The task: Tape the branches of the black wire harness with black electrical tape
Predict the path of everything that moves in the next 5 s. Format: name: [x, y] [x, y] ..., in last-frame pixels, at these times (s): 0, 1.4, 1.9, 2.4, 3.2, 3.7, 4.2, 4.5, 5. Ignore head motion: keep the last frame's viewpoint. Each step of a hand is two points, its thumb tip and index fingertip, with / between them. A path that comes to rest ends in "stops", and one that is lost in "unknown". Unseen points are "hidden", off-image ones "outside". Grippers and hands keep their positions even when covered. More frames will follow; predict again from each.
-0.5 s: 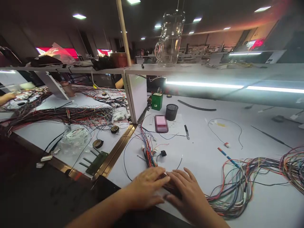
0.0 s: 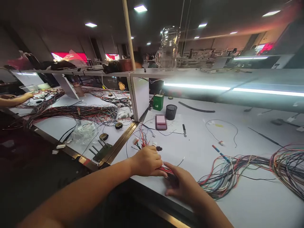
multicolored wire harness: [183, 181] [180, 171] [181, 171] [182, 172] [174, 167] [174, 168] [173, 169] [162, 165] [159, 160]
left hand: [163, 178]/[156, 167] [147, 161]/[151, 154] unknown
right hand: [167, 186]/[163, 165] [170, 171]/[172, 171] unknown

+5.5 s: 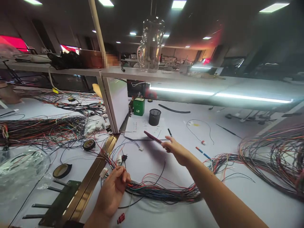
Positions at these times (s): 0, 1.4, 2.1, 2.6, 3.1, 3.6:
smartphone in dark red case: [154, 138] [193, 148] stops
left hand: [123, 169]/[123, 173] [120, 168]/[119, 169] [121, 168]/[119, 169] [121, 168]/[119, 170] [122, 168]/[120, 170] [122, 166]/[121, 167]
right hand: [164, 143]/[166, 137] [180, 190]/[187, 196] [174, 200]/[188, 205] [174, 200]/[187, 204] [173, 199]/[188, 205] [197, 144]/[193, 143]

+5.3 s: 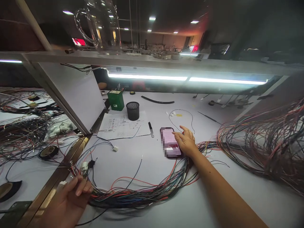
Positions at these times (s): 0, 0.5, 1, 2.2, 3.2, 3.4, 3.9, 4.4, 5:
multicolored wire harness: [143, 197] [143, 197] [143, 198] [142, 198] [145, 195] [147, 195] [148, 203] [147, 203] [159, 202]
left hand: [80, 179]/[79, 181] [78, 178]/[78, 180] [79, 178]/[79, 179] [79, 178]/[79, 179] [81, 179]/[80, 180] [81, 180]/[80, 179] [77, 185]/[78, 188] [105, 213]/[112, 191] [93, 226]/[100, 205]
right hand: [176, 136]/[173, 134] [181, 134]/[176, 134] [181, 134]/[177, 136] [197, 131]/[191, 132] [189, 136]/[185, 136] [214, 136]/[203, 137] [154, 217]/[149, 214] [126, 219]/[118, 208] [196, 190]/[190, 188]

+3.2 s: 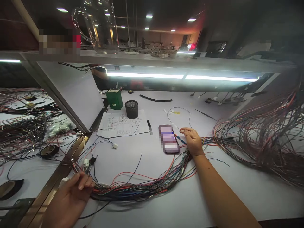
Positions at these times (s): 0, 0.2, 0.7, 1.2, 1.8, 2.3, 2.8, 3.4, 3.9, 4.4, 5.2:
multicolored wire harness: [145, 189] [147, 189] [148, 195] [147, 196] [158, 194] [152, 168] [152, 144] [138, 194] [140, 194] [152, 196] [159, 191]
left hand: [82, 175]/[81, 176] [83, 176]/[82, 176] [79, 181]/[81, 183] [107, 206]/[113, 186] [96, 218]/[102, 198] [107, 181]/[110, 164] [115, 152]/[111, 142] [63, 222]/[65, 209] [79, 214]/[94, 202] [71, 204]/[83, 194] [47, 222]/[41, 212]
right hand: [186, 132]/[183, 132] [210, 131]/[200, 132] [154, 207]/[149, 205] [127, 211]/[119, 200] [193, 182]/[187, 181] [178, 163]/[178, 156] [170, 142]/[174, 138] [153, 189]/[150, 171] [125, 183]/[127, 186] [142, 166]/[143, 159] [164, 202]/[158, 193]

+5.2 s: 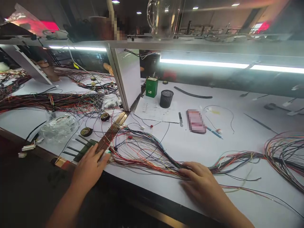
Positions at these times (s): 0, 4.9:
multicolored wire harness: [183, 171] [183, 161]
left hand: [106, 155]/[101, 149] [103, 156]/[88, 143]
right hand: [186, 180]/[182, 172] [180, 173]/[173, 162]

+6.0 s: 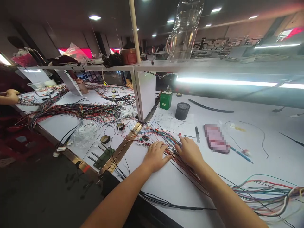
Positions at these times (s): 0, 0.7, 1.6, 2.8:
multicolored wire harness: [197, 172] [197, 175] [199, 164] [223, 180]
left hand: [171, 156]/[168, 147] [161, 150]/[160, 144] [169, 157]/[169, 155] [169, 156]/[168, 158]
right hand: [178, 144]/[178, 139] [182, 171]/[174, 160] [199, 165]/[197, 156] [175, 194]/[168, 193]

